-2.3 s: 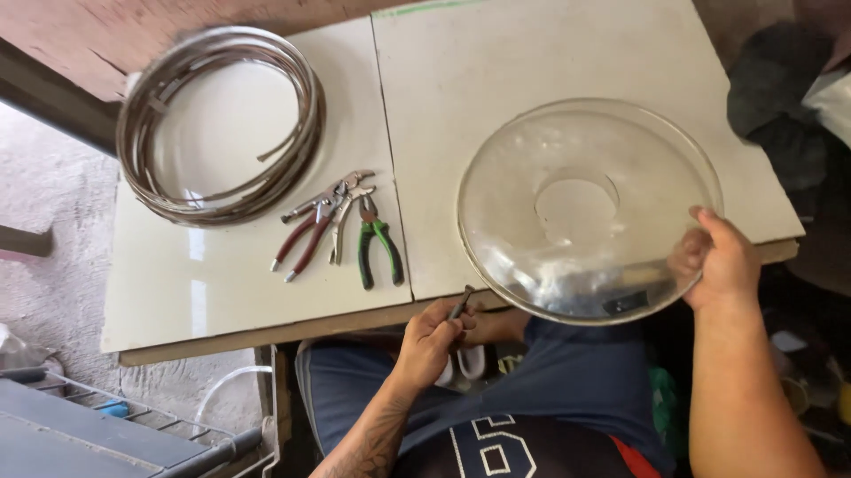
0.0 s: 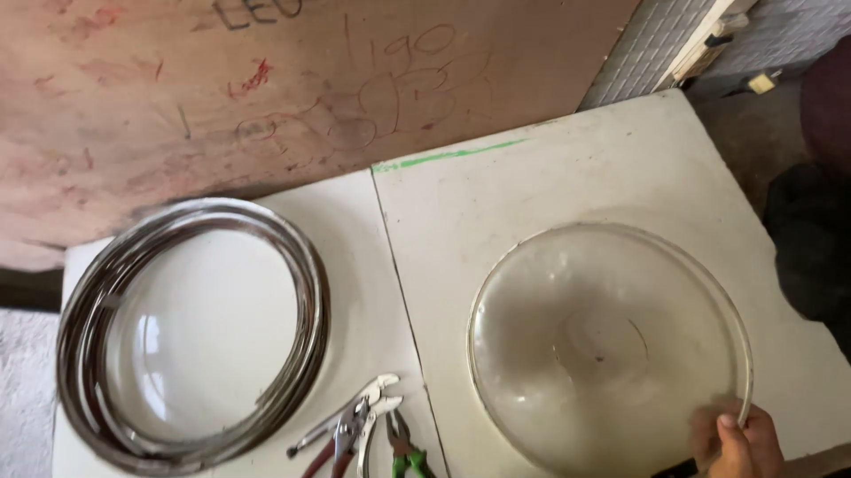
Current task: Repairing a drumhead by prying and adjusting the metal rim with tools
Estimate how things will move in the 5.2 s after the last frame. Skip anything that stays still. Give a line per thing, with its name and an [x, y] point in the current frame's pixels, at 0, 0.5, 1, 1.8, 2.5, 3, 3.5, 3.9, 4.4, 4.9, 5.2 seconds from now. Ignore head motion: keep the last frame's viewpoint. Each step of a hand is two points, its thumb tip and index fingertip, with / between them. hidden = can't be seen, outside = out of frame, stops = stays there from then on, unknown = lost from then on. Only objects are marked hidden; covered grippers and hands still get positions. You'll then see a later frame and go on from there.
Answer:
clear drumhead with metal rim: [609, 352] [594, 320] [633, 344] [676, 254] [702, 278] [685, 276] [688, 294] [685, 290] [702, 314] [704, 348] [707, 363]
gray-handled end nippers: hidden hidden outside [556, 445] [573, 416] [583, 458] [592, 460] [596, 470] outside outside outside
right hand: [718, 420]/[709, 402] [697, 372]/[696, 376] [735, 370]/[751, 378] [832, 323]/[779, 312] outside outside/[812, 350] outside outside outside outside outside

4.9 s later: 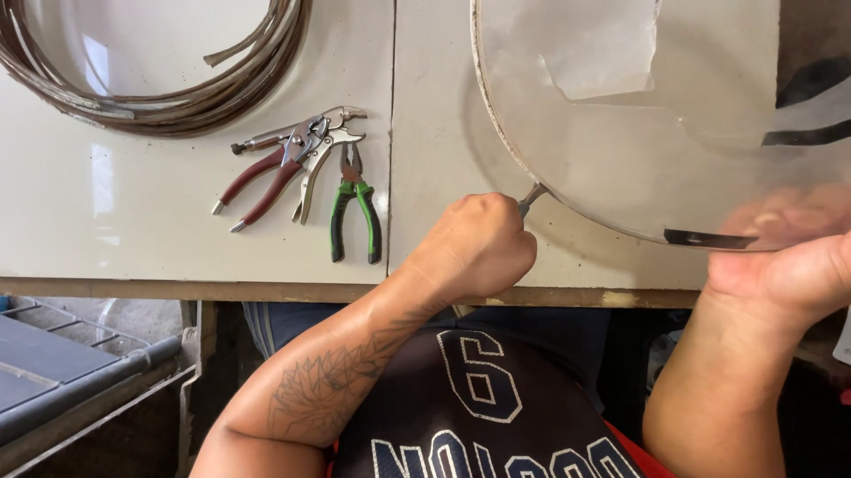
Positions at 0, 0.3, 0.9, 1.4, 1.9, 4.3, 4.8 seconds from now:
clear drumhead with metal rim: [691, 73] [690, 79] [680, 77] [676, 80] [674, 77] hidden [710, 85]
gray-handled end nippers: [525, 203] [524, 204] [521, 201] [519, 202] [519, 200] [544, 192] [543, 191]
left hand: [501, 248]/[495, 255] [500, 248]/[490, 254] [497, 237]/[492, 249] [498, 234]/[491, 247] [500, 233]/[496, 244] [508, 238]/[505, 237] [512, 233]/[511, 240]
right hand: outside/[804, 240] outside/[813, 237] outside/[795, 251] outside/[786, 251] outside/[785, 240] unknown

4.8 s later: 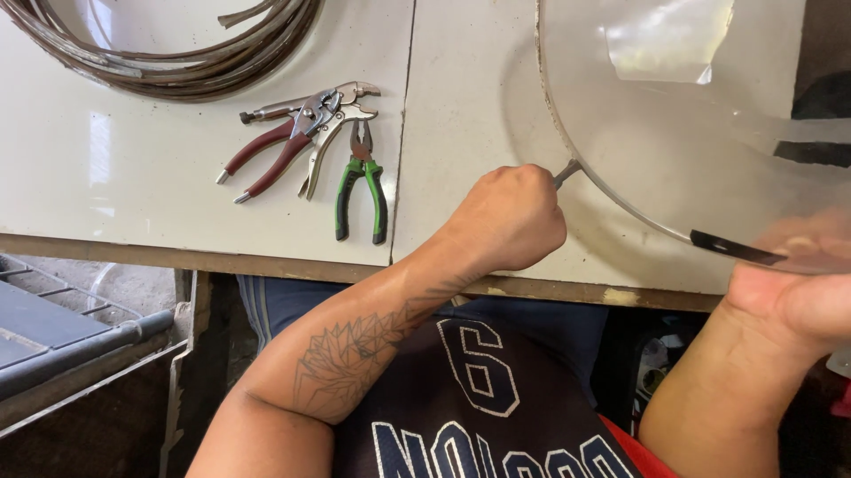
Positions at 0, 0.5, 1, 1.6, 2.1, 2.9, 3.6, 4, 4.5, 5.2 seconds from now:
clear drumhead with metal rim: [738, 80] [717, 66] [720, 65] [730, 69] [682, 85] [597, 81] [554, 99] [647, 116] [778, 162] [840, 103]
gray-handled end nippers: [561, 177] [554, 165] [568, 166] [573, 168] [562, 184] [441, 104] [408, 128] [430, 168] [545, 143] [623, 180]
left hand: [526, 218]/[524, 225] [522, 211]/[524, 216] [542, 209]/[542, 221] [548, 212]/[548, 219] [539, 215]/[532, 225] [497, 115]/[477, 134] [435, 131]/[437, 147] [453, 181]/[439, 190] [533, 157]/[523, 171] [657, 204]/[637, 210]
right hand: outside/[839, 254] [831, 208]/[824, 208] [630, 161]/[664, 201] [650, 157]/[665, 198] [675, 157]/[680, 184] [632, 167]/[618, 184] [498, 197]/[535, 169] [529, 160]/[590, 179] [659, 164]/[648, 206] [726, 171]/[699, 214]

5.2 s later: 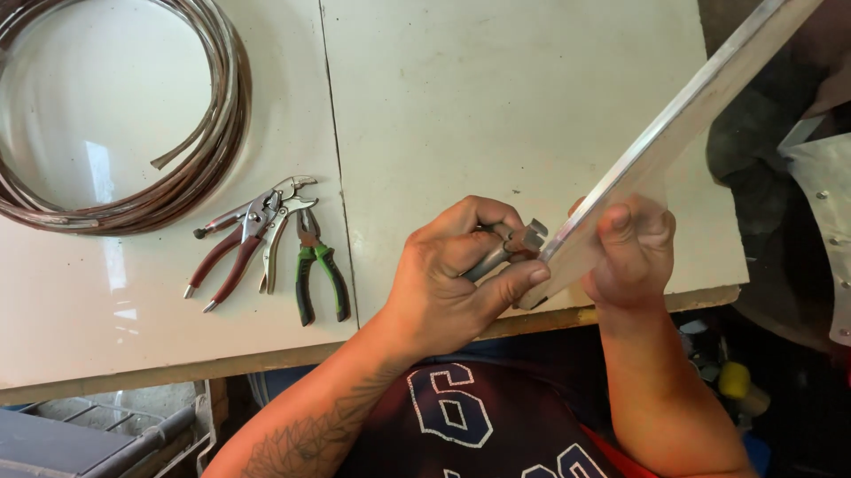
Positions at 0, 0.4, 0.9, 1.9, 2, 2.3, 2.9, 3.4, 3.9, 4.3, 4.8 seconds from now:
clear drumhead with metal rim: [678, 139] [647, 168] [541, 200] [559, 209] [559, 209] [561, 207] [627, 239] [648, 263] [667, 313] [602, 216] [558, 204]
gray-handled end nippers: [505, 248] [449, 231] [405, 237] [394, 220] [395, 220] [398, 218] [434, 237] [483, 256] [495, 284] [422, 233] [393, 209]
left hand: [539, 266]/[525, 273] [467, 240]/[447, 257] [418, 250]/[406, 261] [371, 241]/[364, 243] [372, 239]/[364, 243] [377, 245]/[368, 245] [421, 257]/[404, 247] [477, 273]/[450, 225] [493, 302]/[462, 250] [419, 253]/[392, 222] [375, 240]/[365, 240]
right hand: [613, 209]/[612, 246] [542, 221]/[558, 248] [437, 227]/[495, 231] [452, 219]/[445, 205] [452, 220]/[445, 206] [458, 220]/[450, 203] [523, 266]/[514, 271] [543, 271]/[539, 281] [550, 318]/[581, 323] [479, 233]/[477, 250] [450, 210]/[445, 196]

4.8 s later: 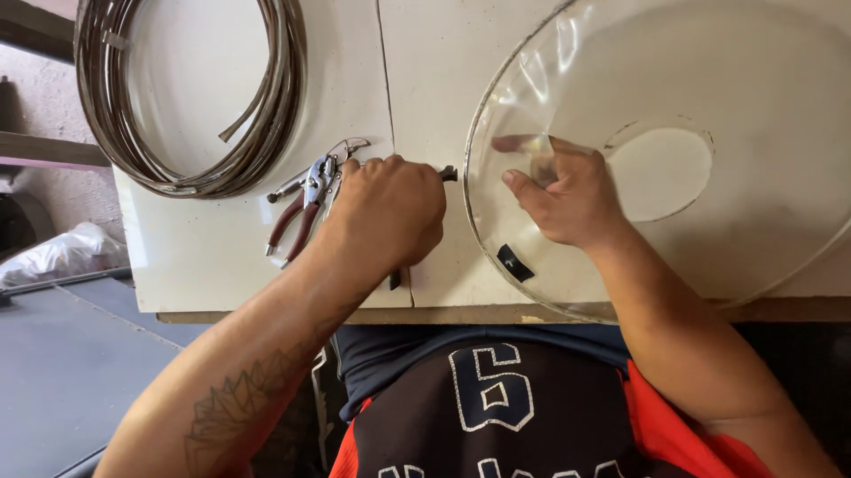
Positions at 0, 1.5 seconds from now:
left hand: [421, 211]/[414, 209] [438, 178]/[433, 193]

